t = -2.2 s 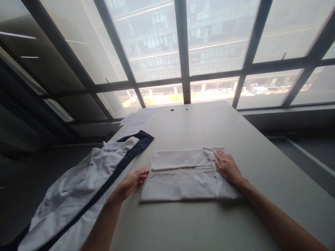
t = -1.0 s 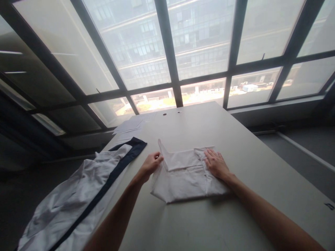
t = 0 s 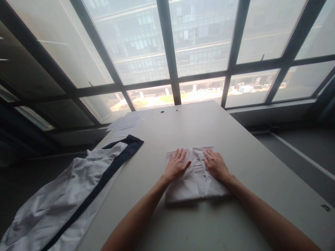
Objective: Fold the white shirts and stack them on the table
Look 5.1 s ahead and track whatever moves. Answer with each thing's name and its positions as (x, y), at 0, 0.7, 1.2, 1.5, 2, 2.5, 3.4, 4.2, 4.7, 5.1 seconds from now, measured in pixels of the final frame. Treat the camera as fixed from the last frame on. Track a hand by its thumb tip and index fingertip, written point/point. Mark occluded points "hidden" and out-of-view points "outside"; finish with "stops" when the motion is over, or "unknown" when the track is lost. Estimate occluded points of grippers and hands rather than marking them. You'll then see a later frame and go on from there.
left hand: (191, 163)/(187, 152) (186, 158)/(186, 151) (188, 161)/(188, 152) (193, 167)/(191, 155) (199, 178)/(198, 164) (197, 173)/(198, 160) (191, 160)/(191, 151) (194, 164)/(194, 155) (201, 170)/(202, 160) (200, 169)/(202, 160)

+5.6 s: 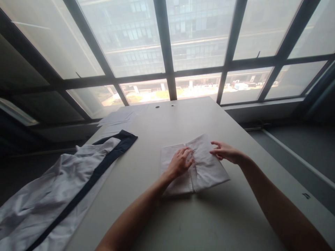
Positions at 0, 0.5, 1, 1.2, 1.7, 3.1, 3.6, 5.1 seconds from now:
white shirt: (194, 167) (192, 168) (189, 167) (189, 168) (185, 168) (181, 168) (178, 168) (175, 170)
left hand: (192, 160)/(193, 151) (191, 158)/(191, 147) (189, 155)/(189, 146) (185, 152)/(186, 145) (185, 154)/(187, 148) (191, 198)/(196, 191) (183, 185)/(188, 184) (168, 164)/(169, 154)
right hand: (210, 152)/(207, 146) (203, 152)/(202, 145) (195, 150)/(196, 143) (195, 149)/(196, 142) (189, 150)/(190, 142) (189, 147)/(185, 141) (184, 148)/(182, 140) (174, 154)/(176, 147)

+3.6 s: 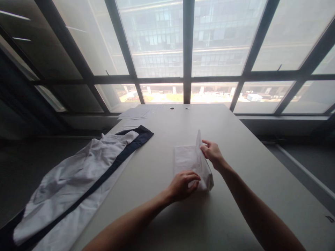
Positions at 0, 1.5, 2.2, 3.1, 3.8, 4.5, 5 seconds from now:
white shirt: (194, 165) (187, 168) (185, 170) (191, 175) (195, 175) (191, 173) (195, 173)
left hand: (199, 182)/(203, 182) (182, 161)/(183, 152) (169, 153)/(171, 146) (189, 156)/(192, 151) (194, 164)/(197, 157) (177, 158)/(178, 151) (181, 187)/(190, 173)
right hand: (201, 148)/(198, 141) (189, 153)/(190, 147) (183, 173)/(182, 161) (184, 175)/(187, 161) (200, 162)/(200, 154) (204, 183)/(201, 166) (206, 192)/(202, 174)

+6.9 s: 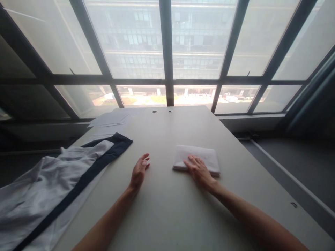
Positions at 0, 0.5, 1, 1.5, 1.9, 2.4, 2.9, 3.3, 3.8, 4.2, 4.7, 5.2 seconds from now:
white shirt: (196, 160) (211, 135) (212, 135) (211, 134) (211, 134) (211, 134) (211, 134) (212, 132) (214, 127) stops
left hand: (145, 159)/(148, 154) (149, 161)/(151, 156) (151, 161)/(152, 157) (151, 162)/(153, 158) (152, 163)/(155, 160) (155, 166)/(157, 162) (156, 167)/(159, 163) (156, 167)/(159, 164) (156, 167)/(159, 164) (156, 167)/(159, 164) (158, 170)/(161, 166) (158, 170)/(162, 167)
right hand: (191, 167)/(184, 161) (206, 141)/(211, 135) (200, 141)/(202, 134) (193, 134)/(194, 132) (193, 133)/(194, 132) (194, 134)/(194, 131) (204, 136)/(209, 132) (206, 136)/(212, 132) (208, 135)/(212, 132) (205, 133)/(209, 132) (198, 152)/(199, 148) (187, 168)/(187, 159)

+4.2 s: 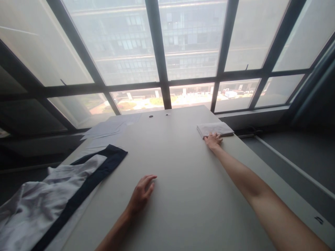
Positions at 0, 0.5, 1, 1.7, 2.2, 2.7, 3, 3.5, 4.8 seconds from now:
white shirt: (42, 195) (42, 195) (42, 195) (42, 195) (42, 195) outside outside outside (135, 203)
left hand: (153, 183)/(157, 178) (155, 185)/(159, 180) (155, 186)/(160, 182) (156, 186)/(160, 182) (154, 186)/(159, 180) (104, 171)/(106, 164) (83, 185)/(81, 179) (68, 189)/(74, 180) (169, 201)/(172, 186)
right hand: (206, 137)/(210, 135) (200, 159)/(201, 154) (188, 180)/(188, 169) (189, 180)/(188, 170) (189, 180)/(188, 171) (190, 180)/(188, 171) (190, 180)/(189, 171) (190, 181)/(189, 171) (188, 185)/(183, 182)

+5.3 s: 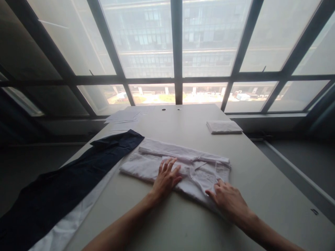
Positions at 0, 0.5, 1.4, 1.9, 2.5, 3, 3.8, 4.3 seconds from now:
white shirt: (181, 172) (187, 180) (186, 182) (194, 183) (193, 182) stops
left hand: (179, 176)/(182, 167) (174, 172)/(173, 163) (183, 165)/(185, 156) (183, 166)/(185, 157) (183, 166)/(184, 157) (183, 166)/(184, 156) (160, 153)/(160, 153) (164, 147)/(165, 149)

